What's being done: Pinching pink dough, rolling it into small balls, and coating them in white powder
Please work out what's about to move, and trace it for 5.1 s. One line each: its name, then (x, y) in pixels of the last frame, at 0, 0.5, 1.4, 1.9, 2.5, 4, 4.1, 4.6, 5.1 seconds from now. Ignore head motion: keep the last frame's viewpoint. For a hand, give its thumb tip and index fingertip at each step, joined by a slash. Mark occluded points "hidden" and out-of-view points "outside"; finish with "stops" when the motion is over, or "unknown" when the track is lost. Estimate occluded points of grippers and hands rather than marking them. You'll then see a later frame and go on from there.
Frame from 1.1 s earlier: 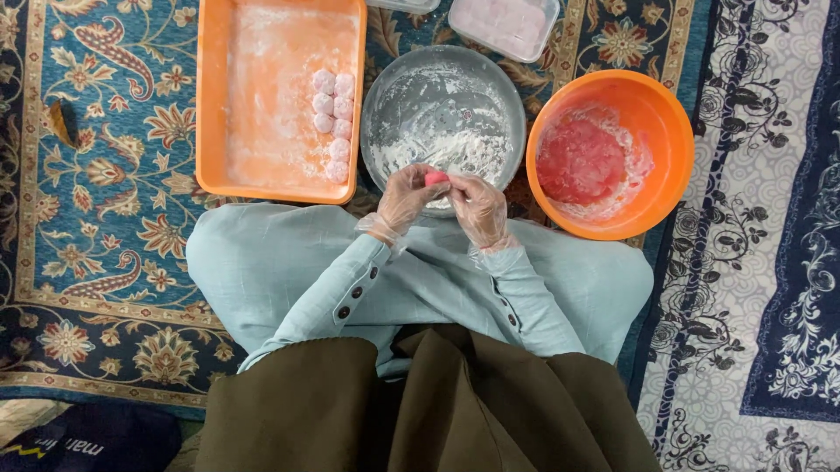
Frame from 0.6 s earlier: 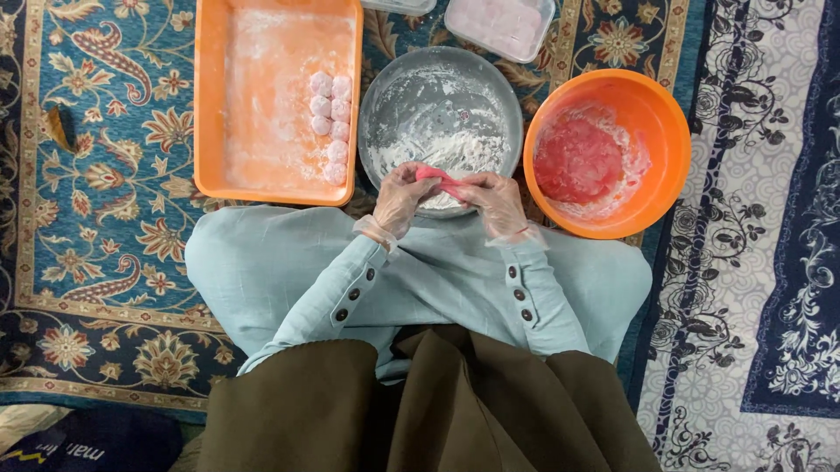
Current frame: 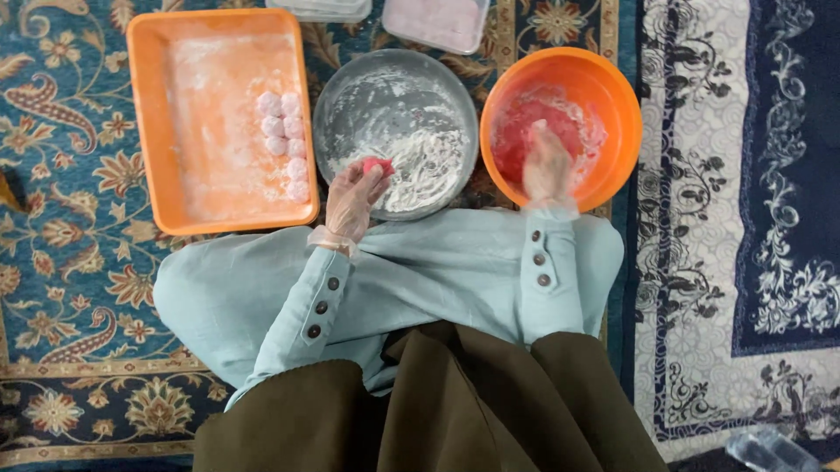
small piece of pink dough: (377, 167) (395, 171) (413, 181) (420, 172) (388, 174) (408, 170) (400, 171) (406, 184) (408, 179)
left hand: (381, 166)/(375, 159) (387, 172)/(389, 161) (401, 184)/(400, 177) (400, 181)/(400, 172) (398, 178)/(394, 166) (396, 173)/(406, 169) (396, 173)/(404, 167) (407, 185)/(406, 171) (399, 180)/(398, 175)
right hand: (531, 150)/(531, 131) (511, 146)/(513, 133) (427, 183)/(427, 168) (443, 167)/(444, 153) (410, 205)/(408, 157) (424, 188)/(421, 159) (405, 205)/(403, 160) (395, 202)/(405, 155) (422, 184)/(423, 167)

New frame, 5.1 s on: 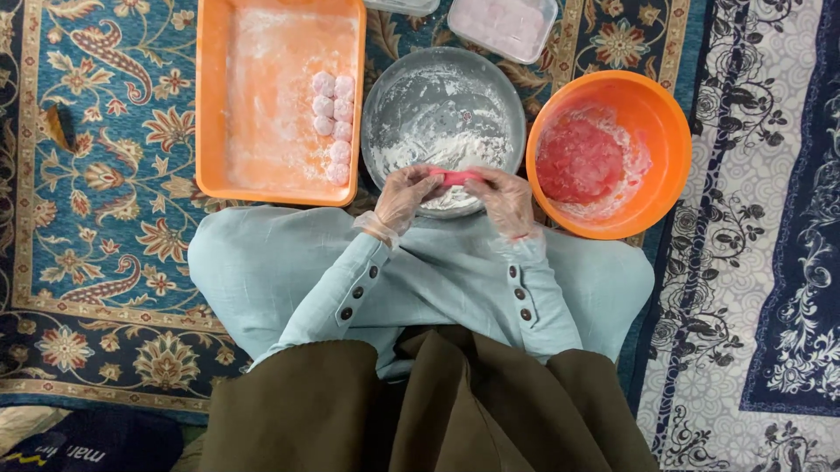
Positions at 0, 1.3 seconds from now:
right hand: (468, 184)/(472, 167) (450, 190)/(469, 150)

